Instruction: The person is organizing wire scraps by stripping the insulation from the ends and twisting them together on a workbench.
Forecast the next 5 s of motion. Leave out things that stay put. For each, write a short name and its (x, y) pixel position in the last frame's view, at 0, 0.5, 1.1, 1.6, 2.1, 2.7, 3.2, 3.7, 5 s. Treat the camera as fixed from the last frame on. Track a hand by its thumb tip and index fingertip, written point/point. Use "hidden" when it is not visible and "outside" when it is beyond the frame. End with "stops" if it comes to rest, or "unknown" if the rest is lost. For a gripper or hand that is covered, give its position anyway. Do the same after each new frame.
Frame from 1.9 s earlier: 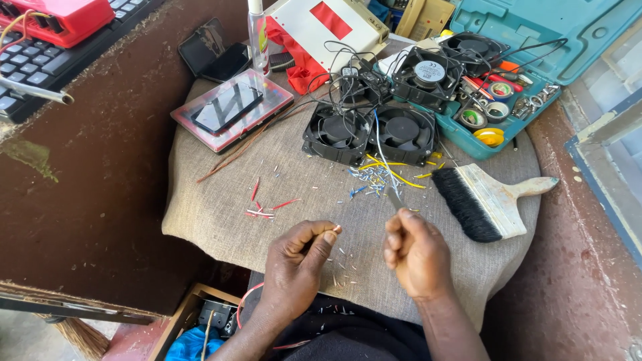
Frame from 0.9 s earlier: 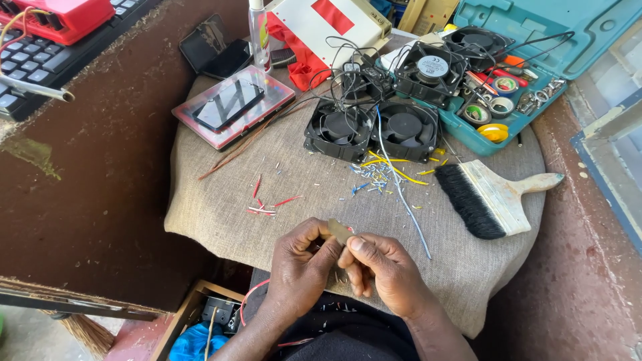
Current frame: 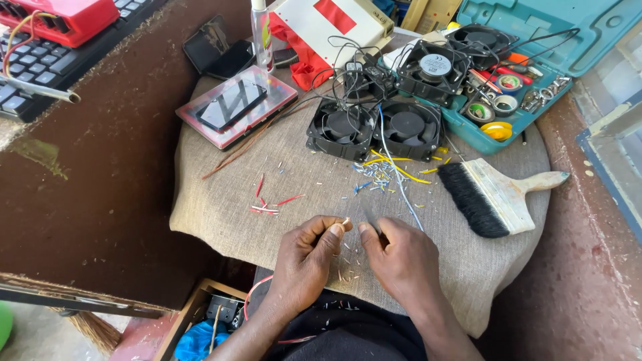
red and white wire: (345, 222) (343, 226) (343, 230) (342, 234) (344, 234) (339, 227) (342, 225) (346, 229) (346, 242)
small flat metal blade: (373, 222) (371, 218) (367, 213) (367, 213) (367, 213) (367, 213) (368, 237) (370, 234) (358, 241)
left hand: (339, 229)/(351, 231) (338, 231)/(344, 246) (335, 235)/(341, 252) (337, 235)/(341, 253) (339, 235)/(339, 251) (330, 233)/(337, 232) (333, 233)/(339, 234) (335, 235)/(340, 235) (337, 243)/(342, 247)
right hand: (363, 230)/(380, 249) (358, 230)/(354, 209) (353, 235)/(339, 228) (349, 238)/(346, 234) (350, 239)/(352, 235) (389, 225)/(393, 213) (375, 236)/(370, 221) (377, 242)/(379, 235) (360, 243)/(355, 249)

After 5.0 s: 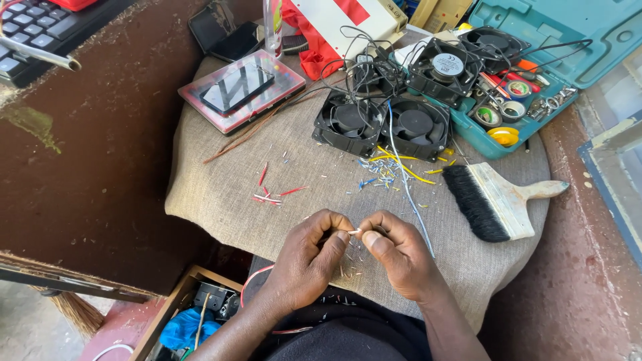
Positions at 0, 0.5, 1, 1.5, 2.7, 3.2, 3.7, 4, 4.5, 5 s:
red and white wire: (353, 232) (356, 235) (348, 227) (346, 215) (348, 215) (350, 222) (347, 227) (342, 216) (340, 221) (340, 221)
small flat metal blade: (379, 231) (376, 230) (373, 229) (361, 228) (363, 223) (367, 227) (367, 230) (377, 212) (365, 216) hidden
left hand: (345, 232)/(350, 237) (345, 235)/(351, 240) (343, 228)/(349, 234) (339, 218)/(345, 224) (342, 221)/(346, 223) (343, 223)/(351, 226) (342, 229)/(349, 236) (334, 220)/(344, 227) (331, 223)/(341, 230) (332, 223)/(341, 232)
right hand: (367, 234)/(360, 240) (369, 233)/(361, 237) (361, 231)/(355, 227) (356, 237)/(350, 234) (358, 226)/(346, 231) (358, 232)/(350, 237) (363, 234)/(352, 242) (371, 220)/(358, 218) (351, 227)/(345, 220) (351, 223)/(346, 222)

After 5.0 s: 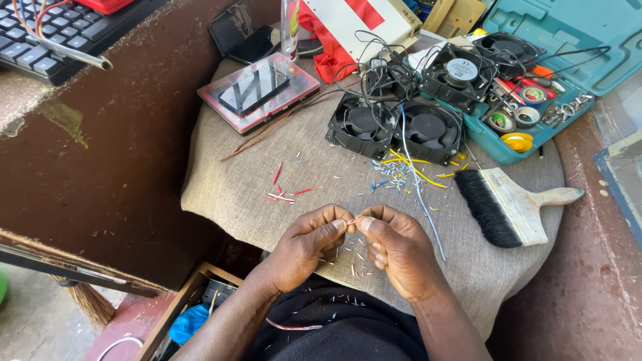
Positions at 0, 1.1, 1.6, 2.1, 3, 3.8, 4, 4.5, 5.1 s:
right hand: (363, 224)/(358, 223) (361, 228)/(354, 222) (357, 227)/(354, 224) (370, 234)/(361, 220) (371, 234)/(361, 233) (372, 233)/(358, 224) (369, 234)/(357, 227) (365, 233)/(350, 237) (366, 237)/(360, 227)

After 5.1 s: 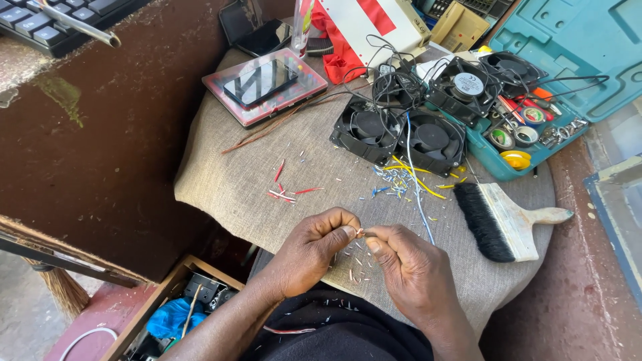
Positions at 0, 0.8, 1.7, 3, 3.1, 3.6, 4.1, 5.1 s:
small flat metal blade: (370, 235) (370, 232) (376, 234) hidden hidden hidden (392, 234) (384, 228)

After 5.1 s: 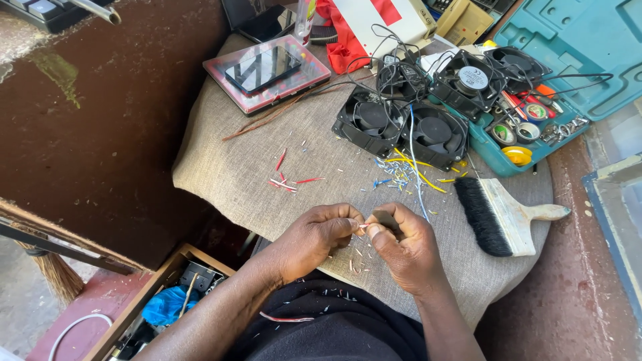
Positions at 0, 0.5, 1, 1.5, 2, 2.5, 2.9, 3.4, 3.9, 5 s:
small flat metal blade: (387, 221) (386, 212) (383, 211) (381, 214) (382, 222) (381, 221) (376, 228) (378, 231) (378, 231) (390, 222)
left hand: (360, 225)/(360, 235) (356, 227)/(354, 217) (363, 230)/(361, 225) (356, 222)/(355, 230) (353, 217)/(354, 227) (353, 218)/(353, 230) (355, 212)/(354, 229) (353, 217)/(357, 230) (357, 215)/(354, 233) (355, 216)/(358, 224)
right hand: (372, 230)/(370, 228) (376, 223)/(375, 226) (372, 223)/(374, 226) (370, 226)/(365, 222) (362, 226)/(364, 233) (364, 226)/(366, 228) (359, 225)/(368, 221) (364, 225)/(369, 220) (362, 227)/(370, 222) (368, 227)/(368, 221)

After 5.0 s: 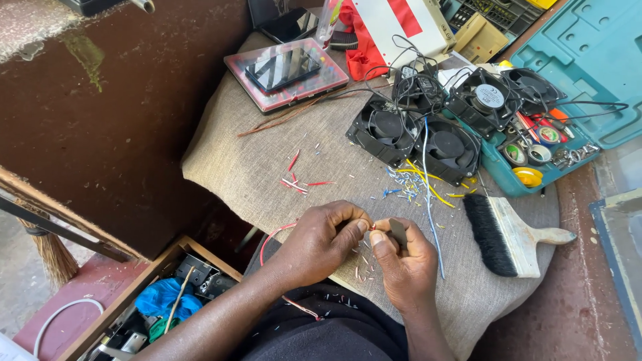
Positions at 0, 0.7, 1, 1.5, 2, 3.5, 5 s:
red and white wire: (370, 229) (374, 229) (375, 231) (374, 232) (372, 228) (364, 214) (363, 221)
small flat metal blade: (398, 233) (398, 223) (398, 224) (396, 224) (402, 221) (417, 230) hidden
left hand: (365, 224)/(367, 232) (367, 228)/(367, 232) (375, 236)/(367, 236) (366, 231)/(364, 236) (358, 240)/(367, 228) (345, 202)/(340, 212) (364, 231)/(348, 229)
right hand: (376, 235)/(376, 230) (385, 228)/(374, 228) (384, 228)/(373, 232) (383, 230)/(377, 234) (388, 227)/(381, 230) (403, 226)/(395, 238) (395, 211)/(375, 200)

